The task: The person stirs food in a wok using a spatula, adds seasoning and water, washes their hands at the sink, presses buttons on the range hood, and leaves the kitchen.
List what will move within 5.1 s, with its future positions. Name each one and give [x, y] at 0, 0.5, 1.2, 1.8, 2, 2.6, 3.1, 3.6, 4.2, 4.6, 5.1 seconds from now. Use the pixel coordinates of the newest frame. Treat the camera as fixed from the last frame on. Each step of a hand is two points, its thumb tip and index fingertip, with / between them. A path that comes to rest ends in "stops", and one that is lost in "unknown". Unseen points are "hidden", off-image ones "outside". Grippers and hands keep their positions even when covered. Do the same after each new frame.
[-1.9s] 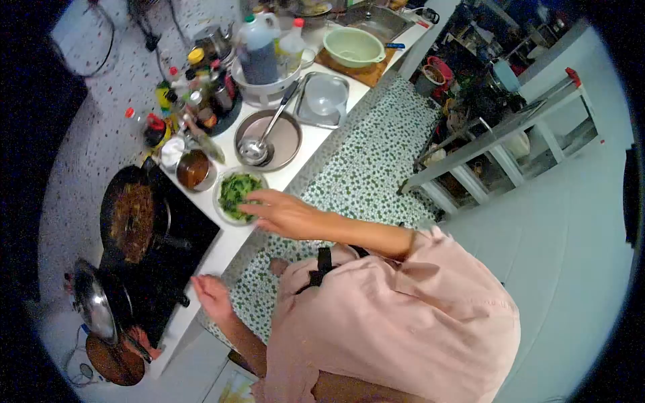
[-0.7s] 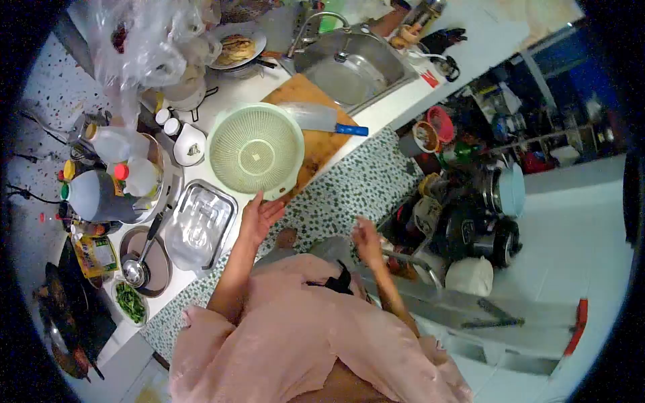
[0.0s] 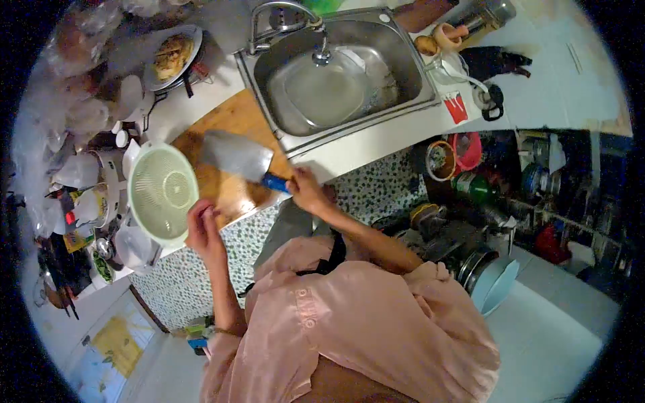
white dishcloth: [353, 60] [353, 60] [353, 60] [353, 60] [353, 60] [356, 54] [325, 92] [341, 73] [333, 89] [342, 88] [333, 86]
left hand: [209, 212]/[207, 203] [306, 87]/[306, 86] [315, 86]/[316, 88] [314, 82]/[326, 73] [331, 85]/[335, 80] [321, 79]/[321, 80] [318, 101]/[307, 92] [359, 76]/[350, 71] [321, 90]/[317, 91] [335, 83]/[333, 89] [332, 88]/[322, 83]
right hand: [290, 184]/[292, 175] [322, 99]/[320, 94] [318, 82]/[312, 80] [296, 69]/[295, 80] [314, 79]/[311, 79] [359, 53]/[356, 47] [329, 92]/[325, 82] [332, 59]/[319, 71] [330, 75]/[332, 83] [328, 71]/[316, 83] [334, 79]/[330, 83]

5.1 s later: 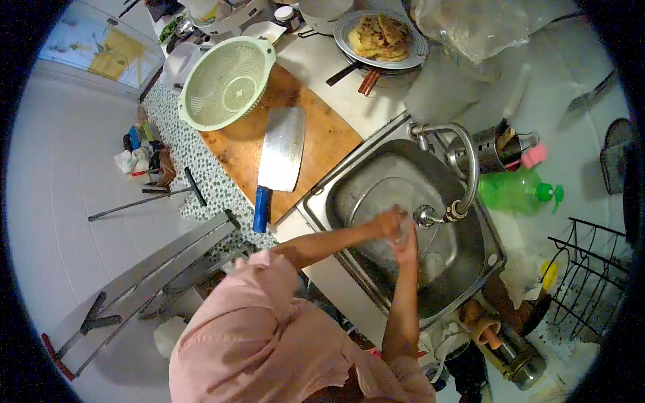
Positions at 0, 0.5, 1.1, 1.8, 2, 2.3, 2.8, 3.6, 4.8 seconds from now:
light green plastic colander: [228, 84] [228, 84] [228, 84] [228, 84] [228, 84] [228, 84] [224, 90] [203, 125] [228, 104]
white dishcloth: [401, 230] [398, 226] [413, 286] [422, 263] [416, 270] [375, 268] [286, 90] [272, 72] [421, 226]
small white bowl: [264, 32] [264, 32] [264, 32] [264, 32] [264, 32] [264, 32] [264, 32] [247, 75] [412, 211]
left hand: [398, 232]/[401, 218] [414, 237]/[412, 219] [392, 304]/[428, 288] [417, 262]/[422, 257] [407, 275]/[410, 267] [375, 261]/[374, 260] [194, 128]/[195, 118] [165, 157]/[160, 145] [195, 209]/[201, 206]
right hand: [410, 228]/[405, 224] [413, 237]/[394, 220] [418, 290]/[406, 278] [411, 261]/[421, 252] [415, 270]/[423, 253] [388, 270]/[395, 252] [265, 101]/[286, 85] [262, 86]/[277, 75] [405, 226]/[425, 223]

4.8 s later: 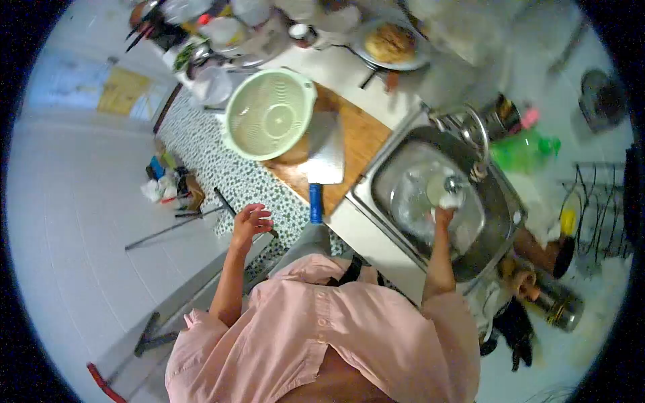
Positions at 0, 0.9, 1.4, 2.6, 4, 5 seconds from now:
white dishcloth: [450, 200] [484, 245] [486, 228] [468, 141] hidden hidden
small white bowl: [439, 187] [412, 204] [412, 204] [412, 204] hidden hidden
left hand: [257, 209]/[261, 207] [199, 214]/[204, 214] [205, 210]/[209, 209] [211, 223]/[214, 223] [133, 128]/[136, 127] [114, 63]/[114, 65]
right hand: [436, 202]/[452, 198] [492, 235]/[490, 232] [510, 226]/[505, 210] [434, 159]/[453, 147] [135, 92]/[137, 90] unknown

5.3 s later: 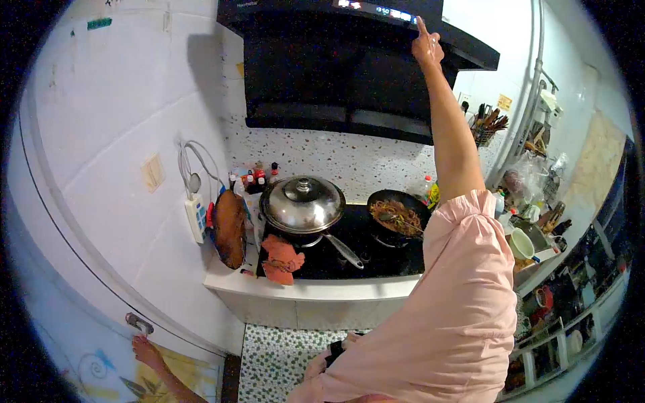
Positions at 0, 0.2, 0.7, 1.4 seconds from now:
right hand: [419, 38]/[418, 19] [416, 39]/[417, 21] [425, 34]/[427, 15] [406, 25]/[408, 17]

